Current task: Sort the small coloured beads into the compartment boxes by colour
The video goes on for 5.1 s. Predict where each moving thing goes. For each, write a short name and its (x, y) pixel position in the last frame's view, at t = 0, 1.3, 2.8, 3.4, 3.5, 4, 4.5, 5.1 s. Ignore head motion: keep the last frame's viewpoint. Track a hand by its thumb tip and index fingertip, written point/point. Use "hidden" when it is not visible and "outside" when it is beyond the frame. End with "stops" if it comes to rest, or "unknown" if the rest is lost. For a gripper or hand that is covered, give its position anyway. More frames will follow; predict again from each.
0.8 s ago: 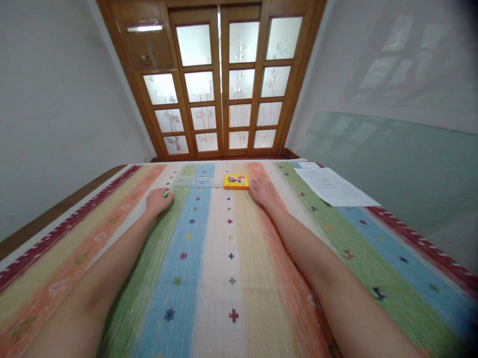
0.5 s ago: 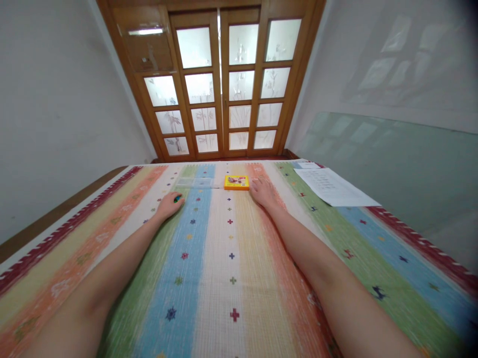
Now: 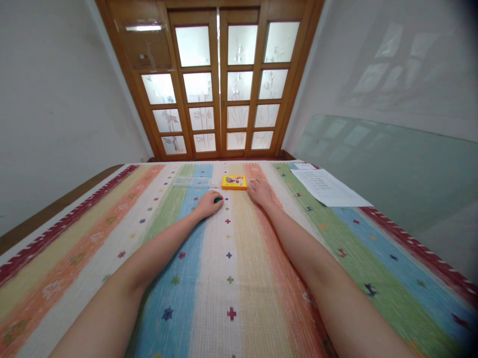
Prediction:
pile of small coloured beads: (217, 200) (226, 206) stops
clear plastic hinged box: (254, 181) (234, 184) (224, 187) (255, 181) stops
left hand: (222, 202)/(224, 201) (231, 194)/(229, 179) (226, 189)/(218, 174) (222, 195)/(223, 187) (224, 197)/(225, 188) (225, 195)/(226, 187) stops
right hand: (250, 186)/(250, 182) (240, 190)/(238, 181) (229, 195)/(227, 193) (263, 188)/(260, 189) (263, 189)/(260, 190) (257, 189)/(254, 184) (249, 188)/(248, 187) (250, 186)/(247, 183)

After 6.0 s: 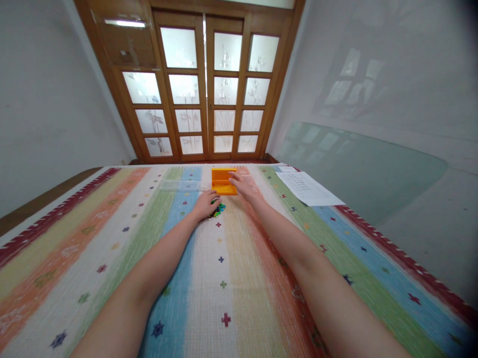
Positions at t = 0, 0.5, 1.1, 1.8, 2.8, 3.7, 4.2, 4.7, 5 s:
left hand: (221, 200)/(222, 199) (219, 201)/(220, 199) (217, 200)/(218, 199) (224, 209)/(226, 205) (191, 189)/(194, 192) (207, 189)/(202, 184) (207, 196)/(209, 185) (202, 189)/(198, 178) (201, 189)/(197, 178)
right hand: (231, 180)/(227, 173) (225, 181)/(221, 177) (243, 190)/(240, 190) (241, 190)/(238, 192) (206, 189)/(204, 183) (217, 203)/(212, 192) (221, 181)/(219, 180) (208, 193)/(206, 193) (208, 195)/(204, 192)

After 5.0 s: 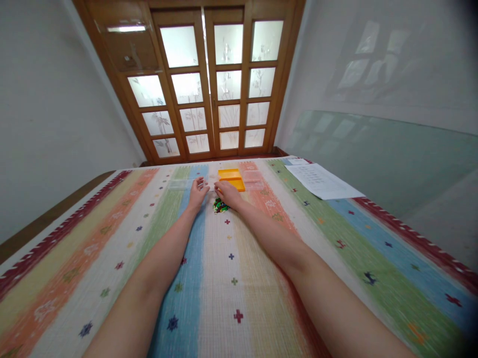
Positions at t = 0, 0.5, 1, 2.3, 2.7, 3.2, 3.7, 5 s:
clear plastic hinged box: (196, 184) (196, 184) (195, 186) (197, 189) (198, 188) (207, 188) (191, 187) (197, 181)
left hand: (209, 187)/(204, 177) (197, 192)/(195, 183) (194, 192)/(196, 189) (202, 193)/(197, 182) (203, 192)/(195, 179) (202, 200)/(205, 184) (185, 194)/(182, 181) (181, 191)/(183, 182)
right hand: (216, 193)/(211, 191) (217, 188)/(215, 191) (215, 189)/(214, 190) (208, 195)/(204, 190) (209, 191)/(207, 192) (217, 181)/(216, 182) (227, 179)/(224, 180) (243, 221)/(237, 219)

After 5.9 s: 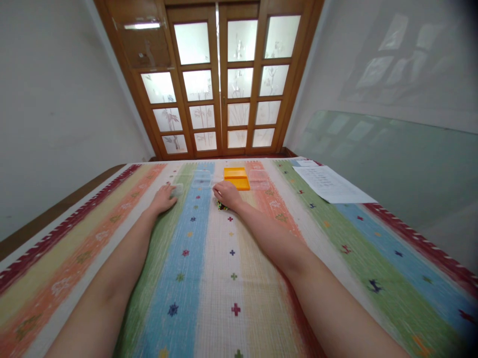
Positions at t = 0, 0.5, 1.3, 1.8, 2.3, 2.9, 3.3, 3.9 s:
clear plastic hinged box: (176, 190) (181, 192) (199, 190) (210, 191) (180, 181) (182, 177) stops
left hand: (175, 198)/(176, 188) (180, 200)/(181, 191) (203, 193)/(197, 184) (201, 203)/(208, 187) (175, 187)/(172, 178) (185, 185)/(186, 181) (196, 187)/(197, 185) (195, 188)/(195, 187)
right hand: (214, 192)/(215, 196) (208, 197)/(209, 199) (208, 193)/(207, 194) (221, 180)/(219, 184) (223, 178)/(221, 183) (224, 178)/(226, 185) (237, 175)/(237, 181) (250, 191)/(247, 187)

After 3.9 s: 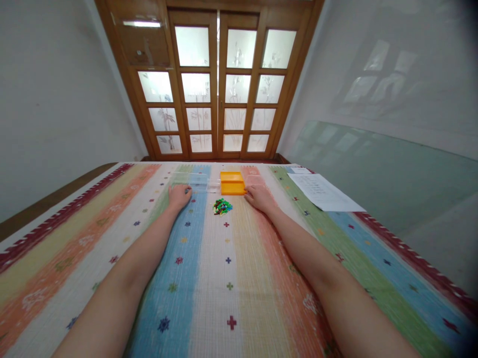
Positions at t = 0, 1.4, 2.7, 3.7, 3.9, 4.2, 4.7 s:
left hand: (190, 190)/(191, 190) (189, 190)/(190, 191) (187, 190)/(188, 186) (196, 190)/(199, 187) (223, 206)/(224, 197) (223, 209)/(229, 202) (218, 205)/(222, 201)
right hand: (246, 195)/(244, 192) (244, 194)/(243, 195) (247, 195)/(246, 195) (249, 191)/(247, 189) (246, 192)/(244, 191) (236, 196)/(236, 198) (224, 208)/(223, 204)

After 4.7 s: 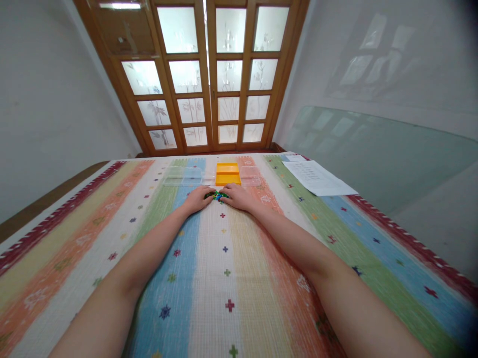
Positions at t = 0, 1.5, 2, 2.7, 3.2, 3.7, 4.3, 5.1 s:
left hand: (214, 197)/(218, 193) (226, 215)/(231, 196) (218, 202)/(222, 194) (212, 196)/(214, 197) (209, 194)/(213, 195) (208, 193)/(210, 193) (215, 199)/(221, 193) (219, 202)/(224, 194)
right hand: (220, 199)/(219, 196) (231, 190)/(228, 190) (227, 192)/(228, 193) (224, 197)/(225, 194) (228, 192)/(225, 193) (222, 196)/(219, 192) (225, 192)/(224, 195) (227, 190)/(227, 195)

